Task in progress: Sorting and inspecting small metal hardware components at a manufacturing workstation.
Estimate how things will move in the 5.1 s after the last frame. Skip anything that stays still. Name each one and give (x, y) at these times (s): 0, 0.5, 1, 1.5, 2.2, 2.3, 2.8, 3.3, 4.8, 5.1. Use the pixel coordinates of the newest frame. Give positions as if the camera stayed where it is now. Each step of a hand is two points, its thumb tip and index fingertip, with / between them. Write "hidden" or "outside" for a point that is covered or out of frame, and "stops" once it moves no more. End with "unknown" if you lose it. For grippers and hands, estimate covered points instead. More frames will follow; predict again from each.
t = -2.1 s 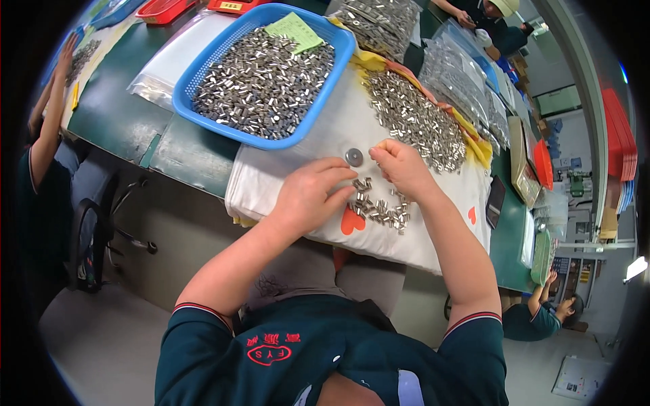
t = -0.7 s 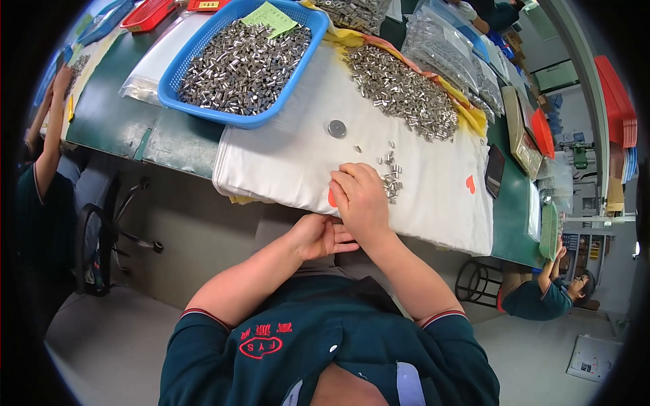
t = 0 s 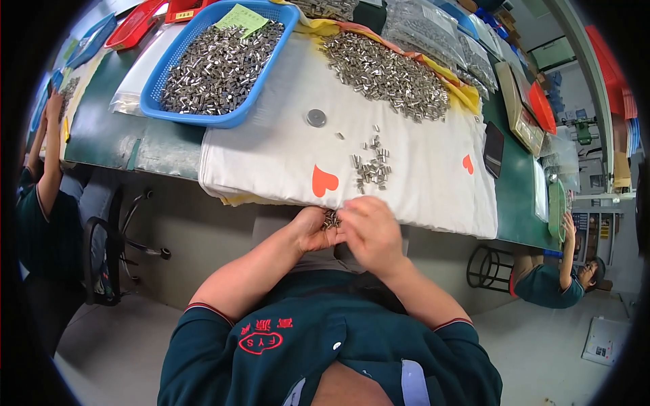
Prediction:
large handful of metal sleeves: (331, 218) (346, 220) (345, 222) (341, 221) (346, 223) (339, 227) (231, 71) hidden hidden hidden
small handful of metal sleeves: (372, 148) (372, 148) (372, 148) (372, 148) (372, 148) (372, 148) (372, 148) (372, 148) (367, 176) (366, 196)
left hand: (336, 197)/(356, 206) (349, 198)/(367, 206) (351, 199)/(368, 206) (351, 202)/(368, 206) (344, 202)/(362, 209) (340, 210)/(355, 215) (226, 46)/(245, 42) (244, 18)/(251, 29) (339, 212)/(351, 217) (354, 204)/(372, 213)
right hand: (349, 220)/(349, 207) (352, 186)/(359, 171) (354, 190)/(356, 184) (352, 232)/(351, 224) (372, 231)/(370, 219) (389, 220)/(388, 208) (425, 193)/(421, 181) (426, 186)/(424, 174) (369, 175)/(375, 158) (355, 184)/(358, 173)

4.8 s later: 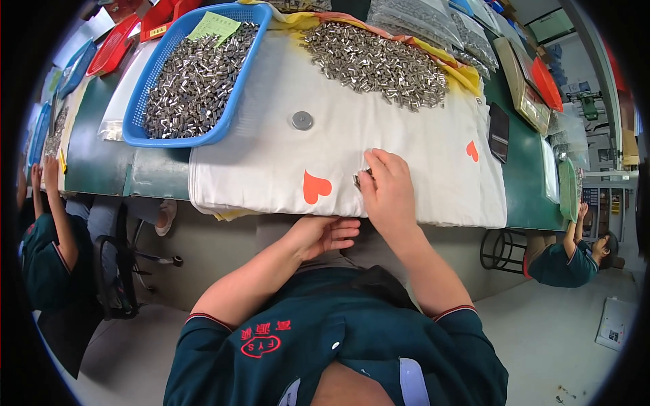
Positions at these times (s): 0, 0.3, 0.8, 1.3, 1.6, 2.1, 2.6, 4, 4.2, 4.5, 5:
round steel ring gauge: (302, 121) (302, 121) (302, 121) (302, 121) (302, 121) (302, 121) (302, 121) (336, 88) (377, 90) (367, 109) (368, 107)
small handful of metal sleeves: (361, 178) (362, 198) (364, 227) (361, 228) (341, 251) hidden hidden hidden hidden hidden hidden
small metal sleeve: hidden hidden hidden hidden hidden hidden hidden (389, 102) (374, 100) (372, 115) (376, 105)
left hand: (339, 212)/(352, 215) (353, 203)/(374, 210) (361, 205)/(382, 211) (361, 203)/(379, 209) (346, 220)/(352, 238) (197, 46)/(200, 51) (185, 103)/(184, 95) (334, 96)/(342, 81) (368, 93)/(376, 79) (359, 112)/(369, 98) (362, 112)/(368, 99)
right hand: (365, 174)/(369, 156) (350, 185)/(352, 174) (359, 239)/(358, 229) (369, 240)/(369, 225) (398, 233)/(394, 223) (424, 227)/(421, 219) (424, 216)/(424, 208) (391, 102)/(394, 100) (379, 109)/(379, 108) (379, 115)/(376, 112) (385, 110)/(383, 103)

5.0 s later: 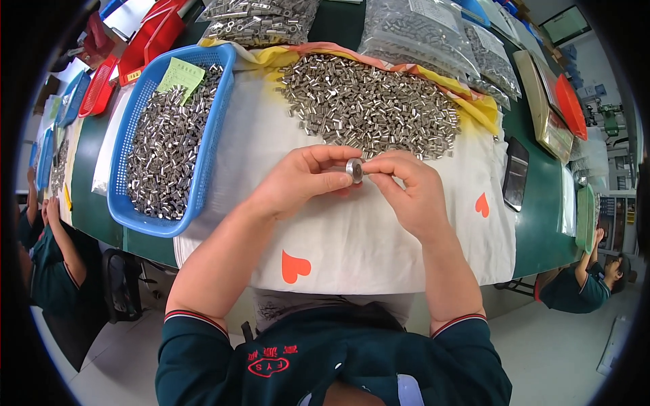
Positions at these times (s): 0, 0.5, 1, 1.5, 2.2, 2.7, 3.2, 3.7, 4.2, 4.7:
round steel ring gauge: (354, 171) (357, 174) (355, 183) (360, 205) (354, 173) (352, 180) (349, 212) (354, 200) (358, 183) (361, 179)
small metal sleeve: (363, 171) hidden hidden hidden (353, 220) stops
small metal sleeve: hidden hidden hidden (364, 157) (360, 174) (358, 182) (349, 194) (340, 207) (331, 219) (331, 219)
small metal sleeve: hidden hidden hidden hidden hidden hidden hidden hidden (372, 160) (367, 180)
left hand: (347, 178)/(358, 155) (350, 187)/(359, 162) (353, 193)/(361, 173) (354, 218)/(366, 195) (350, 185)/(354, 161) (350, 191)/(356, 169) (343, 221)/(355, 200) (351, 214)/(360, 194) (353, 196)/(362, 174) (356, 189)/(363, 165)
right hand: (375, 174)/(372, 166) (370, 182)/(369, 176) (368, 185)/(368, 180) (373, 161)/(369, 155) (367, 180)/(366, 174) (367, 186)/(366, 180) outside (386, 190)/(384, 183) (377, 166)/(383, 166) (376, 178)/(376, 174)

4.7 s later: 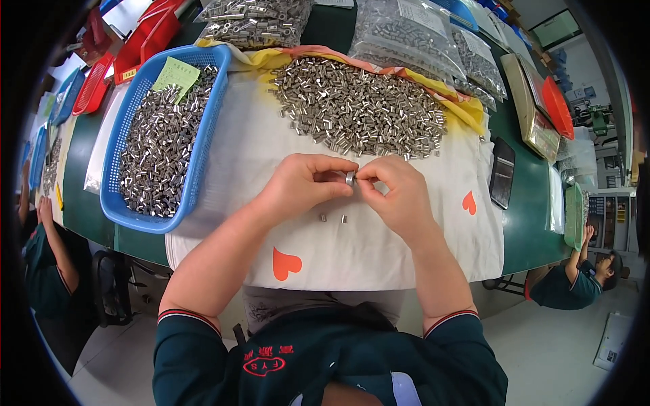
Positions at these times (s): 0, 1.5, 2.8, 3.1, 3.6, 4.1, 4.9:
round steel ring gauge: (350, 179) (349, 200) (348, 184) (352, 196) (347, 172) (347, 181) (347, 170)
small metal sleeve: (356, 179) hidden (318, 205) stops
small metal sleeve: hidden (390, 159) (355, 183) (347, 194) (334, 212) stops
small metal sleeve: hidden hidden hidden (367, 154) (354, 173) (353, 181) (330, 205)
left hand: (346, 188)/(353, 165) (344, 210)/(353, 191) (346, 197)/(351, 175) (347, 208)/(355, 189) (343, 183)/(349, 160) (346, 192)/(350, 171) (343, 181)/(349, 159)
right hand: (365, 177)/(365, 173) (394, 168)/(396, 161) (372, 178)/(370, 168) (376, 158)/(378, 154) (363, 179)/(362, 172) stops

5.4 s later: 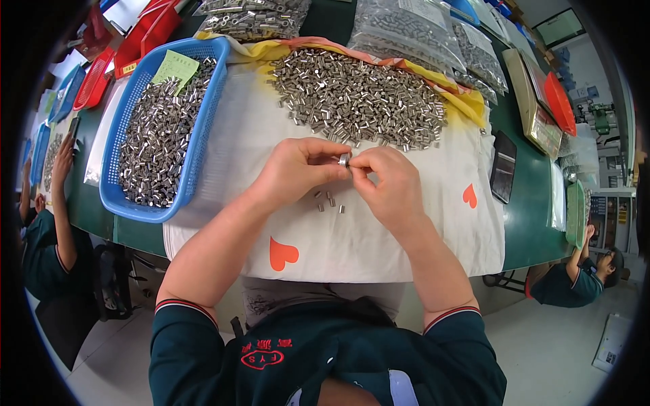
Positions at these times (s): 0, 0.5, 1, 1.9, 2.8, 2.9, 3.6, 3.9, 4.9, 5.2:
round steel ring gauge: (345, 160) (346, 163) (343, 158) (346, 161) (346, 160) (343, 158) (344, 164) (342, 161) (337, 169) (345, 192)
left hand: (345, 172)/(347, 152) (342, 174)/(347, 153) (340, 168)/(345, 147) (343, 172)/(349, 150) (341, 171)/(347, 148) (340, 169)/(346, 147) (341, 174)/(345, 152) (339, 173)/(344, 150) (334, 177)/(340, 159) (341, 202)/(346, 183)
right hand: (359, 170)/(361, 167) (360, 171)/(362, 167) (356, 169)/(358, 158) (358, 170)/(361, 164) (361, 168)/(364, 160) (362, 167)/(365, 159) (356, 172)/(360, 166) (355, 170)/(359, 163) (494, 132)/(492, 129) (482, 126)/(482, 119)

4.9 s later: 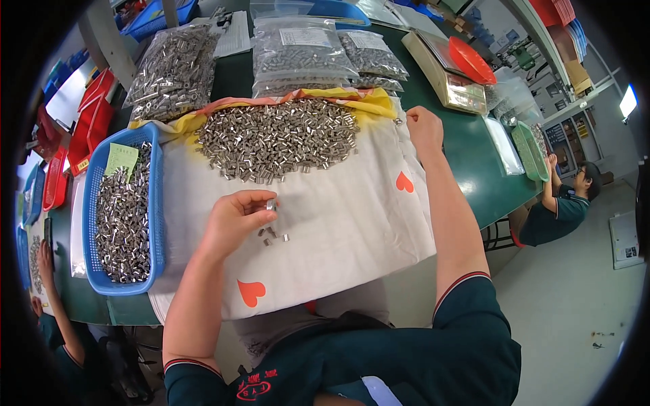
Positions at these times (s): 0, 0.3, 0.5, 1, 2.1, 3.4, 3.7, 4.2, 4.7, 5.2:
round steel ring gauge: (271, 206) (285, 223) (290, 234) (282, 215) (273, 203) (274, 197) (273, 198) (276, 202) (288, 225) (272, 196)
small metal sleeve: hidden hidden hidden (283, 178) (277, 202) (281, 238) stops
small metal sleeve: hidden hidden hidden hidden hidden (276, 197) (276, 198) (280, 202) (278, 221) (277, 238)
small metal sleeve: hidden hidden hidden hidden hidden hidden hidden hidden (287, 174) (274, 196)
left hand: (271, 214)/(272, 197) (283, 232)/(283, 215) (290, 246)/(292, 225) (285, 225)/(286, 209) (274, 212)/(275, 194) (273, 208)/(274, 188) (274, 207)/(274, 188) (276, 214)/(279, 193) (285, 238)/(289, 216) (272, 207)/(273, 187)
right hand: (408, 116)/(407, 114) (391, 116)/(389, 110) (302, 169)/(301, 164) (290, 177)/(290, 176) (283, 204)/(282, 197) (283, 200)/(282, 194) (286, 200)/(282, 195) (285, 205)/(285, 199) (293, 176)/(292, 170) (284, 199)/(282, 194)

